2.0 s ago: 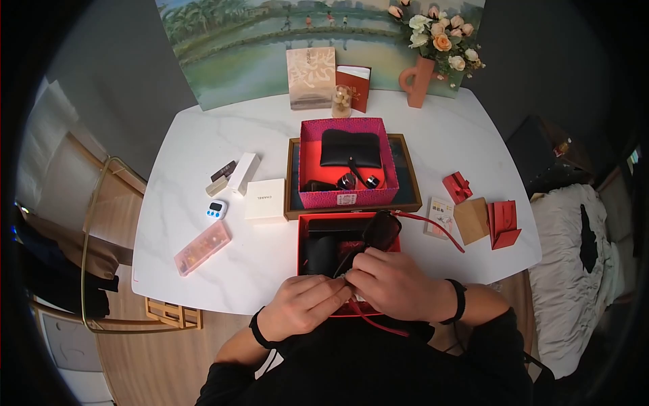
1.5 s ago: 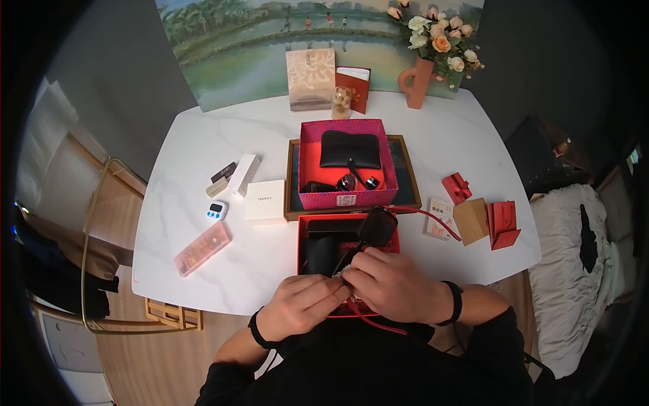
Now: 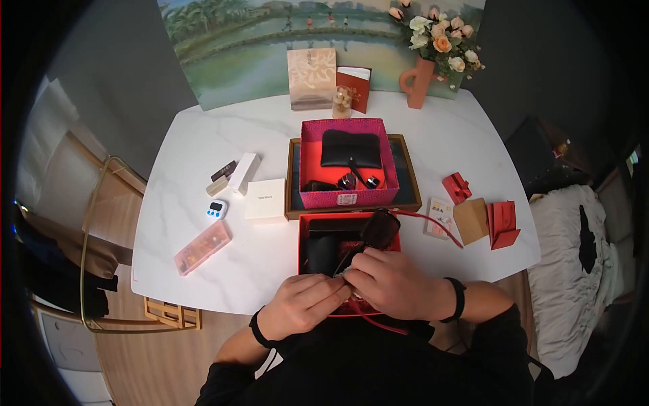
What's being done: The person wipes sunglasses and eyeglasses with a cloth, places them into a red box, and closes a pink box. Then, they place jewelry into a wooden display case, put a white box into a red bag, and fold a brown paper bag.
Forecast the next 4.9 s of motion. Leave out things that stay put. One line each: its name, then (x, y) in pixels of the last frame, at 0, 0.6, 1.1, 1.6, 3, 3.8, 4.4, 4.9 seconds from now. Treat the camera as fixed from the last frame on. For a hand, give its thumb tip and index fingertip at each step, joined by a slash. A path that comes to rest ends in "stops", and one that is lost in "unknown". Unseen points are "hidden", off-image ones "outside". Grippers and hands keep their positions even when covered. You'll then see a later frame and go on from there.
sunglasses with red arms: (368, 244) (369, 246) (368, 244) (368, 245) (338, 239) (344, 239) (341, 237) (343, 230)
white cleaning cloth: (347, 276) (360, 296) (354, 293) (355, 293) (364, 267) (363, 262) (350, 250) (347, 258)
left hand: (339, 299)/(346, 286) (341, 299)/(347, 288) (342, 298)/(347, 287) (342, 297)/(346, 286) (353, 279)/(349, 267) (350, 274)/(349, 259) (345, 268)/(348, 253) (340, 271)/(348, 256)
right hand: (359, 286)/(354, 277) (365, 287)/(363, 281) (361, 286)/(360, 280) (363, 288)/(362, 282) (357, 248)/(356, 244) (360, 242)/(354, 238) (358, 253)/(351, 233) (351, 259)/(348, 241)

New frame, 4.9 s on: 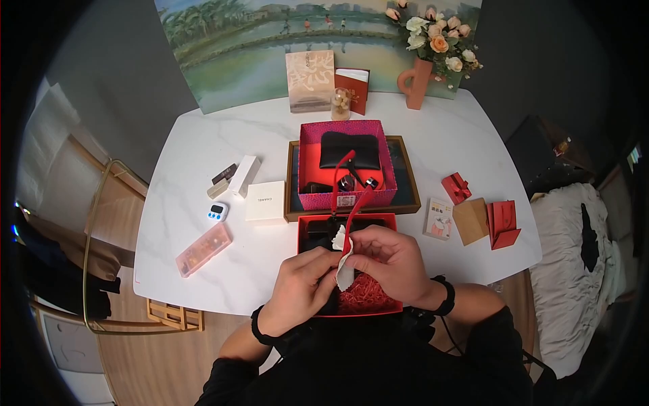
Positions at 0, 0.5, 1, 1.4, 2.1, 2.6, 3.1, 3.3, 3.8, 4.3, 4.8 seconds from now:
sunglasses with red arms: (340, 231) (337, 233) (333, 233) (336, 231) (338, 231) (346, 243) (343, 230) (337, 230) (338, 232) (347, 237) (339, 226)
white cleaning cloth: (344, 259) (353, 246) (346, 250) (340, 251) (340, 259) (373, 225) (348, 244) (338, 259) (353, 242) (382, 225) (346, 252)
left hand: (337, 272)/(345, 257) (345, 272)/(346, 257) (340, 273)/(346, 259) (338, 277)/(344, 261) (333, 281)/(340, 267) (352, 284)/(346, 273) (346, 280)/(340, 271) (332, 280)/(334, 272) (343, 279)/(343, 271) (348, 280)/(344, 269) (337, 280)/(337, 271)
right hand: (348, 260)/(345, 242) (350, 251)/(352, 246) (348, 260)/(352, 252) (346, 264)/(347, 253) (345, 269)/(346, 261) (379, 227)/(368, 223) (350, 255)/(351, 249) (341, 271)/(349, 262) (354, 254)/(354, 248) (385, 227)/(370, 214) (349, 267)/(350, 257)

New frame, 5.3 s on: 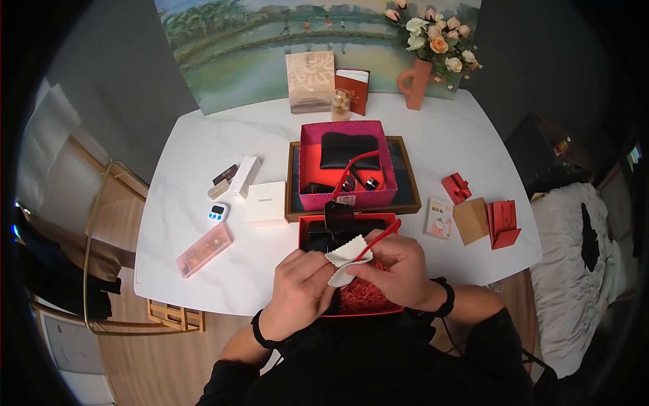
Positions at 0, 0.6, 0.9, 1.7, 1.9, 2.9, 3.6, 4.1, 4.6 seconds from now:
sunglasses with red arms: (342, 228) (339, 239) (334, 237) (358, 256) (358, 260) (362, 303) (352, 305) (349, 307) (349, 310)
white cleaning cloth: (348, 258) (385, 230) (404, 218) (385, 190) (373, 200) (345, 279) (369, 271) (384, 281) (342, 269)
left hand: (331, 284)/(335, 272) (340, 279)/(335, 270) (335, 280)/(330, 271) (344, 310)/(342, 299) (351, 315)/(348, 306) (334, 281)/(338, 261) (338, 275)/(338, 264) (341, 277)/(337, 270) (326, 279)/(326, 273)
right hand: (349, 271)/(354, 261) (384, 240)/(372, 220) (405, 223)/(394, 205) (385, 205)/(383, 189) (376, 212)/(377, 203) (360, 271)/(352, 268) (368, 279)/(371, 259) (373, 290)/(385, 266) (349, 278)/(348, 263)

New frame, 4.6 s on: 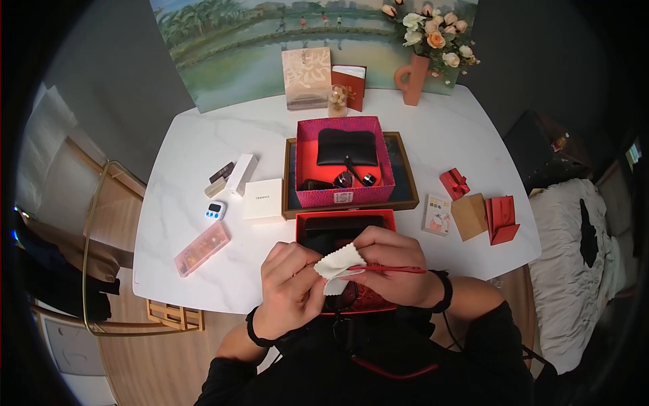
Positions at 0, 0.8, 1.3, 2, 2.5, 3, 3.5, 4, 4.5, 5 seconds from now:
sunglasses with red arms: (347, 308) (344, 307) (341, 308) (341, 307) (341, 308) (340, 307) (343, 309) (340, 307) (333, 305) (330, 301)
white cleaning cloth: (340, 266) (381, 269) (390, 286) (391, 290) (394, 295) (376, 277) (339, 271) (352, 274) (381, 277) (413, 265)
left hand: (323, 277)/(324, 270) (337, 273)/(333, 266) (338, 277)/(333, 271) unknown
right hand: (346, 275)/(345, 260) (369, 284)/(389, 265) (377, 294)/(401, 273) (385, 295)/(404, 275) (391, 302)/(408, 278) (370, 287)/(389, 270) (344, 283)/(353, 271) (352, 285)/(365, 270) (376, 285)/(387, 261) (404, 272)/(418, 251)

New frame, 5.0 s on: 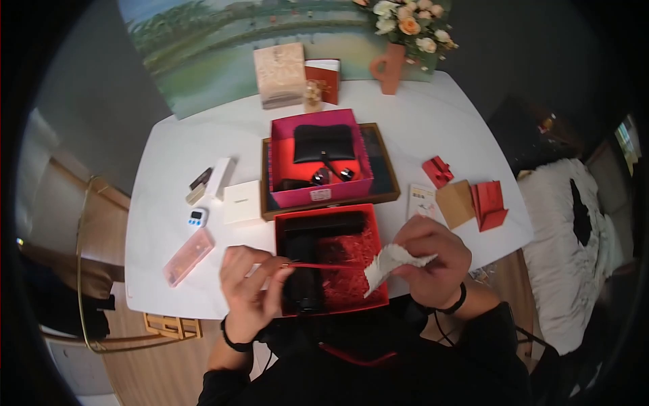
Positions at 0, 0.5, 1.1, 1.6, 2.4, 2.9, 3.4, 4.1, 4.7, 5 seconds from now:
sunglasses with red arms: (309, 304) (284, 278) (318, 311) (322, 310) (333, 273) (330, 286) (321, 292) (295, 240) (252, 248) (246, 252)
white cleaning cloth: (389, 264) (409, 207) hidden hidden hidden hidden hidden hidden hidden hidden
left hand: (287, 268)/(282, 262) (252, 244)/(248, 239) (335, 277)/(336, 267) (322, 278)/(325, 263) (299, 281)/(300, 268) (316, 296)/(321, 282) (316, 294)/(317, 279) (284, 263)/(287, 250) (245, 271)/(242, 265) (240, 272)/(237, 265)
right hand: (381, 271)/(394, 249) (415, 213)/(417, 207) (345, 279)/(333, 266) (346, 285)/(340, 281) (362, 244)/(363, 233) (347, 278)/(346, 263) (342, 299)/(346, 287) (313, 265)/(313, 259) (342, 150)/(333, 133) (343, 157)/(335, 144)

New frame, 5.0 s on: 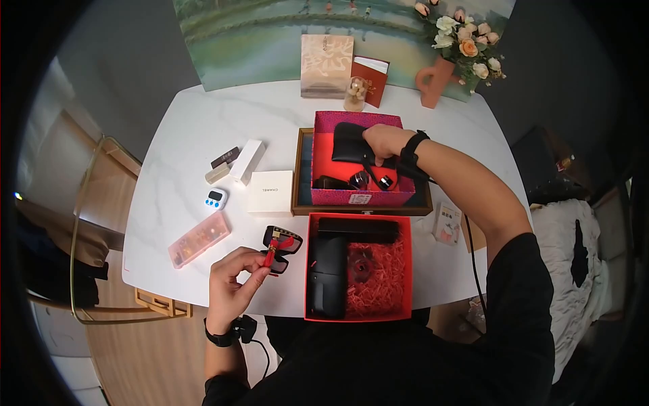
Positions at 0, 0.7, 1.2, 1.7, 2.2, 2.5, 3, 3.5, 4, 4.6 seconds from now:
sunglasses with red arms: (278, 249) (289, 250) (384, 266) (361, 231) (353, 240) (359, 238) (365, 243) (366, 250) (375, 251) (388, 251)
black leather glasses pouch: (361, 145) (365, 116) (351, 205) (337, 215) (331, 226) (341, 224) (348, 231) (354, 235) (367, 252) (389, 237)
left hand: (268, 270)/(266, 262) (276, 273)/(275, 263) (354, 285)/(358, 271) (336, 251)/(336, 241) (327, 257)/(334, 244) (334, 260)/(337, 247) (343, 270)/(344, 255) (346, 272)/(348, 258) (367, 285)/(373, 272) (361, 283)/(357, 263)
right hand: (381, 164)/(374, 148) (394, 130)/(382, 112) (390, 232)/(379, 218) (384, 257)/(378, 239) (373, 264)/(367, 246) (377, 250)/(373, 244) (365, 259)/(390, 182) (383, 258)/(384, 201) (419, 255)/(389, 212) (448, 222)/(413, 194)

